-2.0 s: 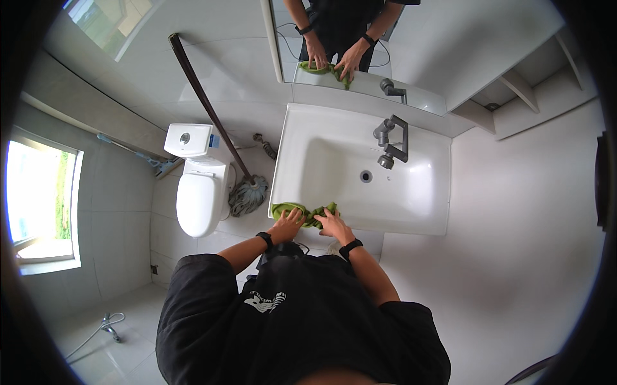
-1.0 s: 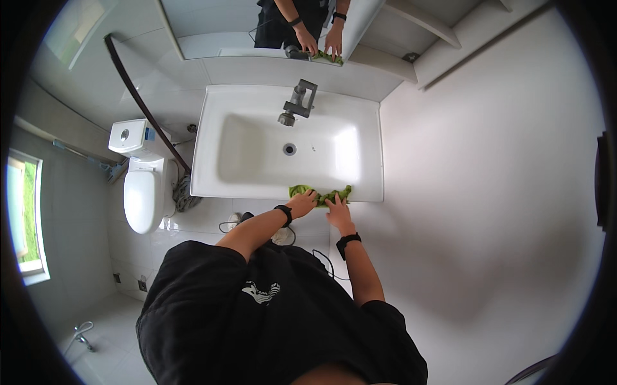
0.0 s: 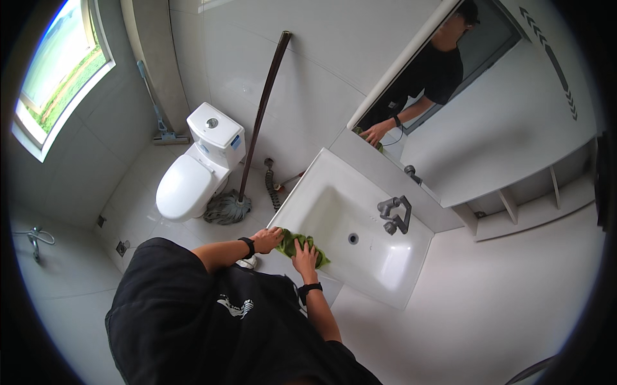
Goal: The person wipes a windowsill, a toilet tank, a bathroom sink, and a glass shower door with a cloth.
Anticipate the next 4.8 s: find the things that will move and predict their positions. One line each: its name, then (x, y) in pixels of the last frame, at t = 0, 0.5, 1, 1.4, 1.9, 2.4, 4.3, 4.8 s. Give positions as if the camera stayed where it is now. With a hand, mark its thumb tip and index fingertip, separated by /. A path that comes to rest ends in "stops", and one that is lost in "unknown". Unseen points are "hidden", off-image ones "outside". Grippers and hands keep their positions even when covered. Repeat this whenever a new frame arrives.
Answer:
green cloth: (297, 245) (297, 243) (292, 245) (316, 259) (330, 266) (298, 244) outside outside
left hand: (271, 243)/(282, 234) (272, 244)/(279, 235) (276, 252)/(278, 243) (301, 266)/(305, 256) (310, 270)/(318, 263) (269, 245)/(276, 236) outside outside
right hand: (292, 256)/(296, 237) (290, 255)/(294, 235) (296, 259)/(296, 241) (320, 272)/(320, 258) (327, 274)/(332, 261) (291, 251)/(295, 238) outside outside

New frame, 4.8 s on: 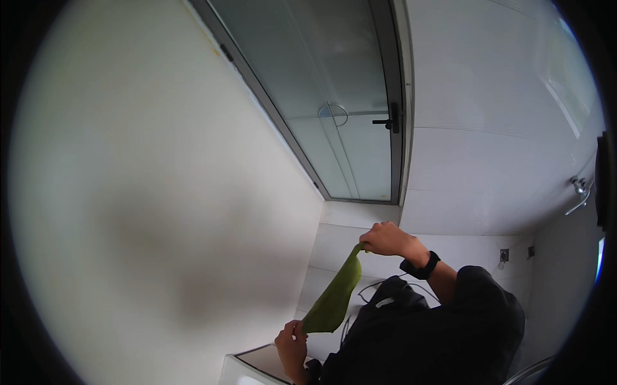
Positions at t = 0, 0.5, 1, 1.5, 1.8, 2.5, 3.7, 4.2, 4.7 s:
green cloth: (336, 294) (320, 275) (333, 158) (324, 81) (322, 26) outside outside hidden hidden
left hand: (298, 326)/(298, 325) (285, 316)/(285, 313) (281, 168)/(280, 160) (282, 78)/(269, 66) (287, 20)/(277, 7) outside outside outside outside
right hand: (364, 245)/(368, 245) (348, 234)/(355, 232) (382, 152)/(385, 147) (371, 85)/(375, 81) (362, 11)/(367, 6) outside outside outside unknown

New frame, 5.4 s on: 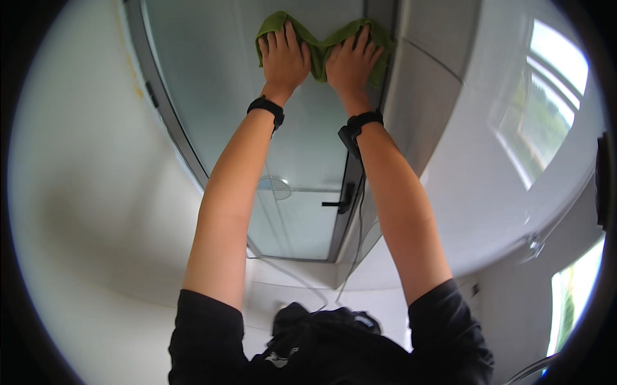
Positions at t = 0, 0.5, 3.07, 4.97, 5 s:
green cloth: (319, 52) (242, 21) hidden (170, 58) (165, 68)
left hand: (304, 43)/(289, 22) (222, 15)/outside outside (204, 45)/(183, 27) (202, 54)/(181, 35)
right hand: (335, 43)/(350, 29) (252, 7)/outside unknown

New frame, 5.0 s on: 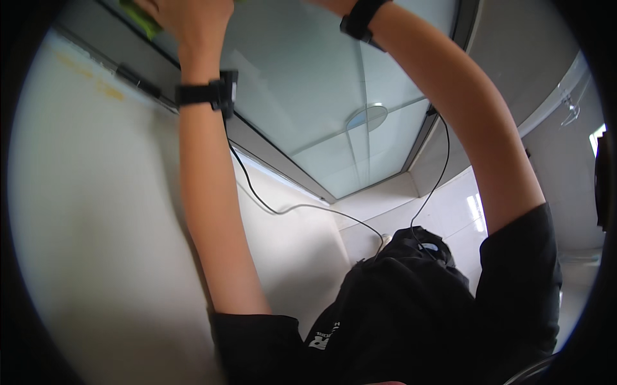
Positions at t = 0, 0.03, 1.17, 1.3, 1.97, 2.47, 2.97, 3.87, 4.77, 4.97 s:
green cloth: (142, 18) (139, 38) outside outside outside outside outside outside (366, 44) outside
left hand: outside outside (231, 53)/(205, 36) outside unknown

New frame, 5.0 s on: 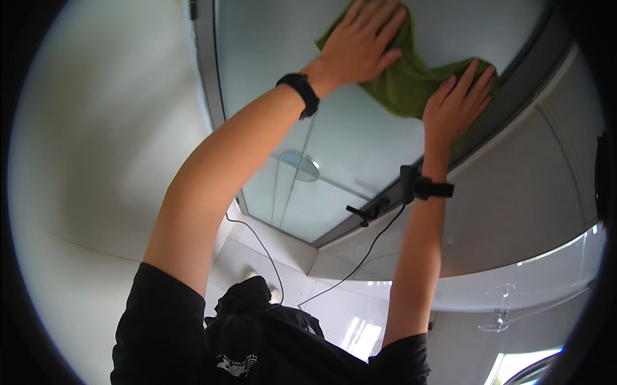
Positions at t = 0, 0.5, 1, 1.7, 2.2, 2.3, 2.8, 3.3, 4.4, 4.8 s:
green cloth: (410, 82) (387, 85) (339, 161) outside (289, 53) (281, 74) (283, 127) (319, 69) (369, 307) (453, 364)
frosted glass door with gray frame: (337, 111) (337, 111) (337, 111) (337, 111) (337, 111) (337, 111) (337, 111) (337, 111) (337, 111) (317, 101)
left hand: (395, 52)/(403, 13) (374, 59)/(380, 21) (321, 160)/(342, 151) outside (268, 38)/(253, 7) (261, 61)/(248, 31) (269, 119)/(262, 92) (309, 44)/(294, 7) (348, 261)/(367, 256) (356, 202)/(359, 197)
right hand: (453, 75)/(475, 59) (426, 82)/(449, 65) (352, 162)/(363, 149) outside (324, 43)/(342, 18) (314, 64)/(330, 41) (305, 125)/(315, 107) (356, 72)/(390, 58) (384, 306)/(402, 316) (459, 360)/(475, 372)

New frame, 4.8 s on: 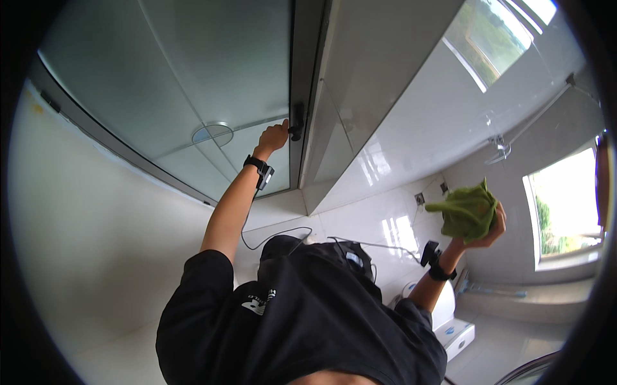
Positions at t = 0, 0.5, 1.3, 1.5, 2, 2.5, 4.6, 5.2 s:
green cloth: (468, 212) (463, 198) (408, 215) (397, 243) (379, 273) (365, 247) hidden hidden
frosted glass door with gray frame: (193, 82) (189, 94) (230, 137) (230, 151) (202, 350) hidden hidden hidden
left hand: (285, 131)/(284, 125) (286, 142)/(285, 144) (277, 235)/(276, 235) (254, 288)/(231, 270) outside unknown
right hand: (470, 205)/(496, 208) (473, 189)/(493, 188) (422, 221)/(409, 178) (400, 243)/(378, 214) (372, 267)/(353, 254) (356, 240)/(337, 228) unknown

